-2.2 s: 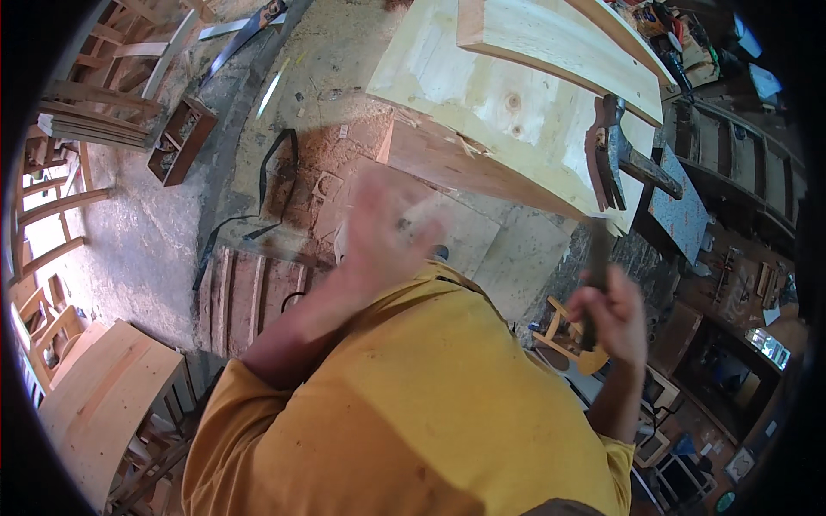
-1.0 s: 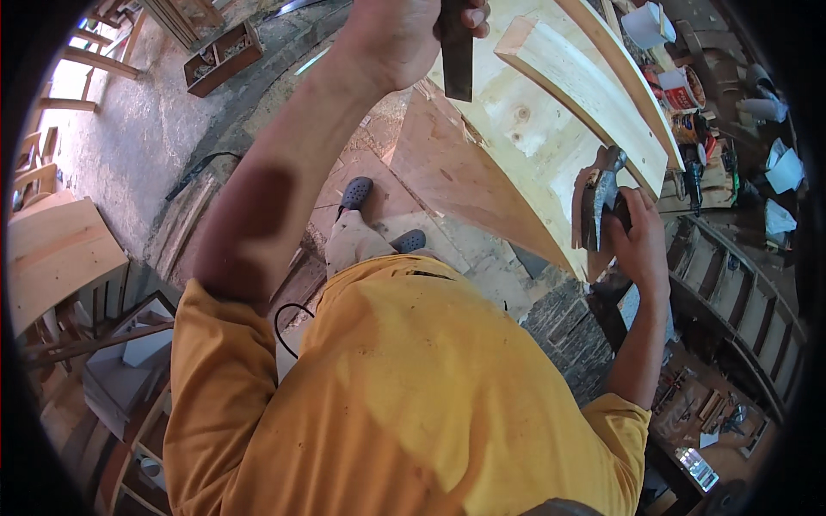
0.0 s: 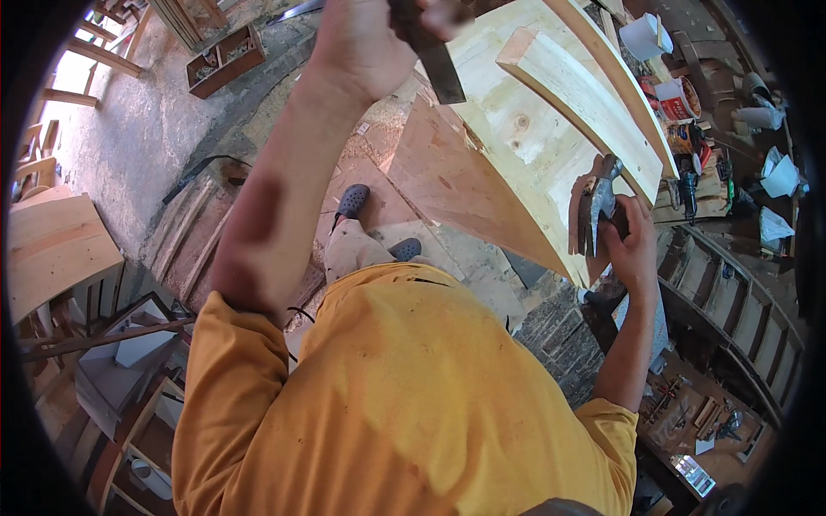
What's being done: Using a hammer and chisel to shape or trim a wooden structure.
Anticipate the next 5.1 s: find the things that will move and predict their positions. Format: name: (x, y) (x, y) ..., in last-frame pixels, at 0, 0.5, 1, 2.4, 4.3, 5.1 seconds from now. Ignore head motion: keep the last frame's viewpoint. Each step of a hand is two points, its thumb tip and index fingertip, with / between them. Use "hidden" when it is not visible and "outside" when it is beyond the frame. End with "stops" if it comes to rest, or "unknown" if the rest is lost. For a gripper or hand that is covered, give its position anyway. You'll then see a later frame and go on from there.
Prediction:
flat steel chisel: (419, 28) (491, 41) (518, 37) (500, 30) (473, 53) (475, 56)
claw hammer with wooden handle: (612, 213) (613, 214) (613, 215) hidden hidden (702, 76)
left hand: outside outside/(508, 54) (585, 19)/(518, 68) (531, 13)/(477, 60) (522, 18)/(471, 70) (531, 53)/(479, 84)
right hand: (607, 227)/(614, 200) (610, 228)/(615, 202) (613, 228)/(616, 202) (659, 34)/outside unknown

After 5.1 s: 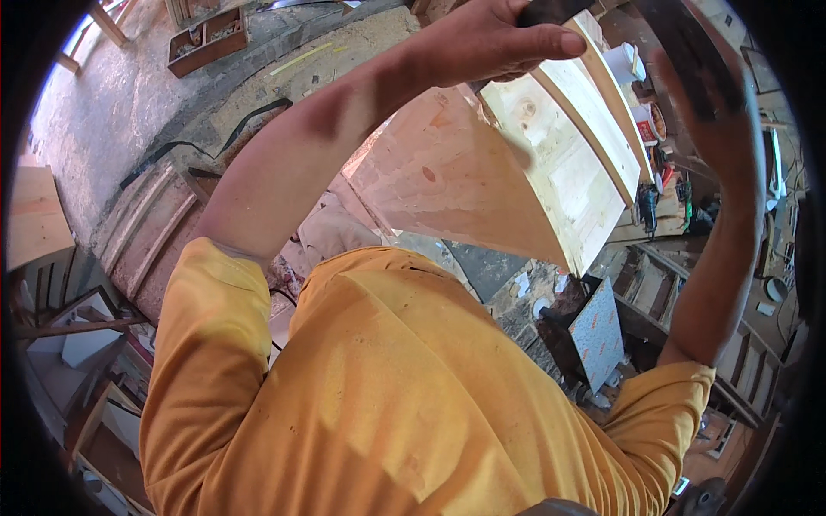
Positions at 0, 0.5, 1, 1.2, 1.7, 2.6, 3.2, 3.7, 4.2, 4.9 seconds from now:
flat steel chisel: (527, 28) (550, 37) (535, 34) (505, 32) (520, 41) (462, 23) (384, 62) (490, 3) (521, 3) (468, 11)
claw hammer with wooden handle: (703, 77) (750, 108) (711, 74) (681, 99) (606, 197) (608, 198) (606, 198) (612, 198) (616, 196) (712, 67)
left hand: (581, 34)/(521, 55) (600, 46)/(536, 56) (590, 48)/(527, 62) (564, 30)/(510, 58) (601, 24)/(542, 47) (533, 18)/(499, 37) (421, 40)/(409, 52) outside/(517, 9) (578, 5)/(519, 28) outside
right hand: (691, 52)/(691, 40) (729, 59)/(725, 63) (662, 52)/(662, 34) (648, 86)/(652, 87) (593, 184)/(596, 180) (601, 181)/(596, 184) (599, 182)/(592, 185) (605, 184)/(599, 183) (611, 180)/(608, 178) outside

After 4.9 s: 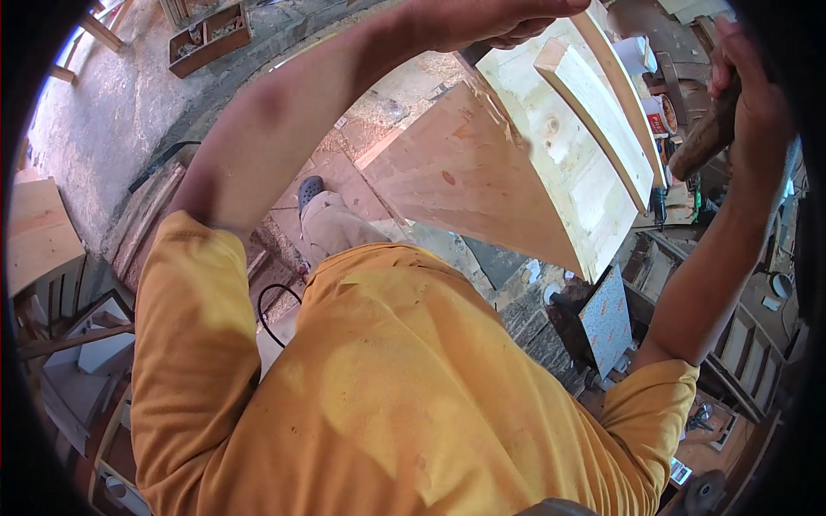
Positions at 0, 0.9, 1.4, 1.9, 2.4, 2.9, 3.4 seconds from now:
flat steel chisel: (497, 34) (553, 32) (548, 40) (551, 38) (623, 69) (525, 78) (520, 82)
claw hammer with wooden handle: (733, 103) (724, 93) (718, 87) (725, 111) (716, 143) (705, 150) (725, 149)
left hand: outside/(522, 15) (620, 42)/(548, 59) (612, 45)/(547, 59) (605, 54)/(543, 64) (687, 104)/(654, 108) (608, 25)/(547, 54) (606, 20)/(541, 55)

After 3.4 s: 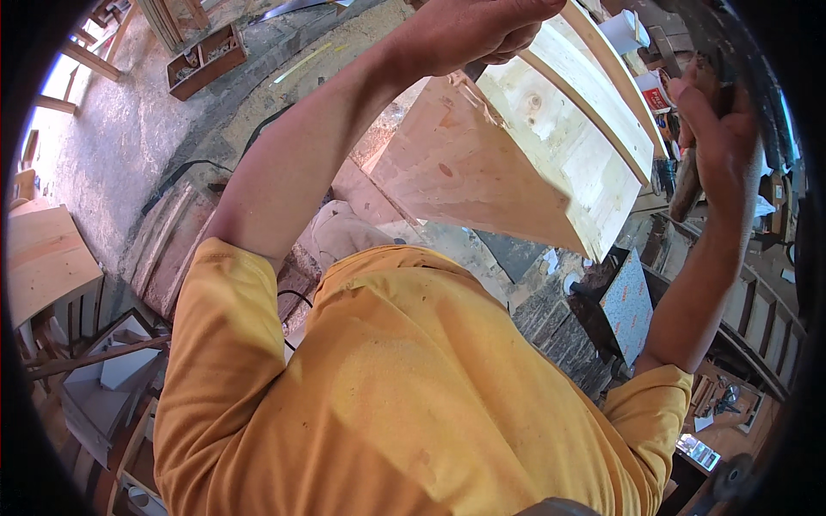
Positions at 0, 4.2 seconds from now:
flat steel chisel: (483, 59) (460, 44)
claw hammer with wooden handle: (716, 103) (679, 51)
left hand: outside/(502, 30) outside/(425, 17)
right hand: (681, 86)/(682, 86) outside

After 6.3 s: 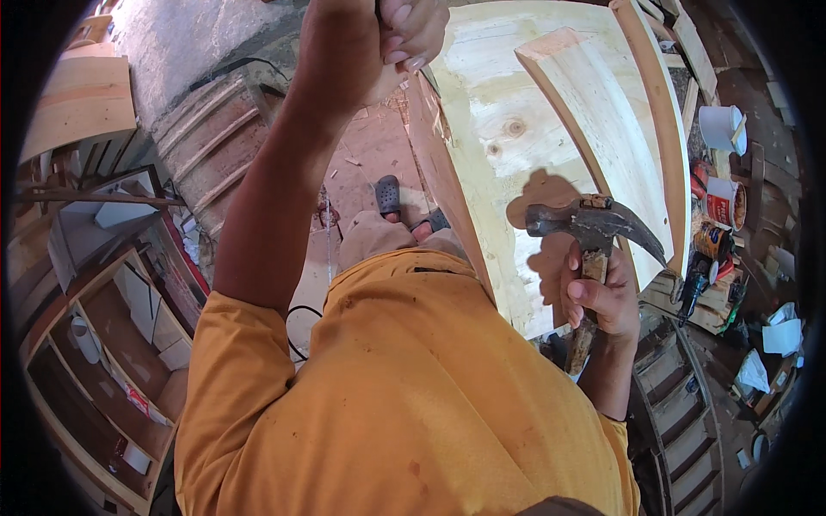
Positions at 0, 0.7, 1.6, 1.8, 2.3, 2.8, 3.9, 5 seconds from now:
flat steel chisel: (387, 26) (352, 83) (585, 173) (587, 181) (594, 202) (594, 206) (556, 175) (511, 185)
claw hammer with wooden handle: (594, 258) (599, 253) (670, 298) (700, 312) hidden (771, 337) (792, 194) (759, 220)
left hand: outside/(376, 22) (238, 66)/(376, 115) (671, 256)/(572, 201) (667, 265)/(583, 205) (662, 289)/(583, 234) (657, 281)/(576, 239) (621, 227)/(537, 211) (558, 243)/(507, 229)
right hand: (571, 282)/(574, 266) (579, 276)/(579, 256) (642, 319)/(655, 269) (681, 318)/(696, 273) unknown

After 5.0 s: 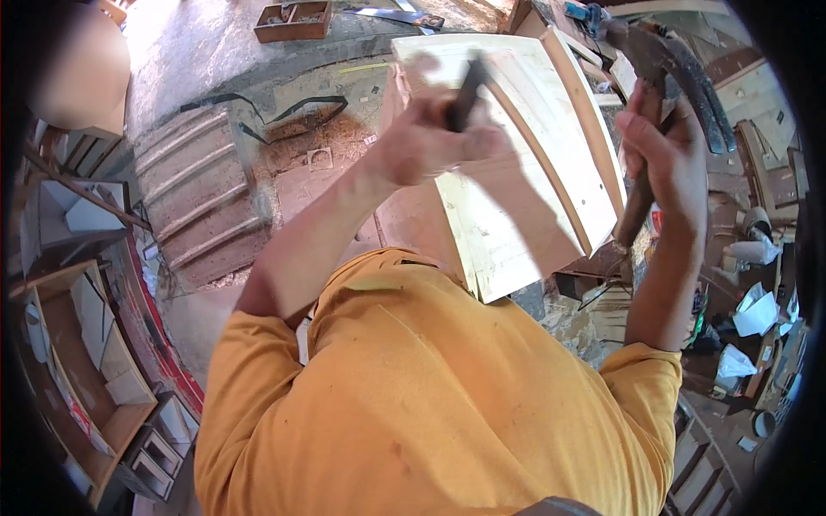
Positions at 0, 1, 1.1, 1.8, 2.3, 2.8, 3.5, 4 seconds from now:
flat steel chisel: (460, 110) (365, 156) (357, 157) (392, 177) (365, 50) (382, 77) (477, 63) (516, 77)
claw hammer with wooden handle: (653, 110) (556, 225) (556, 224) (555, 227) (553, 224) (550, 229) (623, 55) (718, 106)
left hand: (498, 142)/(460, 153) (404, 185)/(381, 184) (393, 184)/(372, 183) (440, 218)/(401, 193) (297, 31)/(357, 100) (382, 71)/(398, 113) (536, 94)/(486, 109) (570, 109)/(512, 109)
right hand: (619, 114)/(621, 105) (534, 235)/(543, 226) (535, 238)/(543, 226) (530, 243)/(537, 229) (529, 240)/(535, 226) (522, 246)/(528, 234) (607, 64)/(599, 15) (703, 75)/(688, 36)

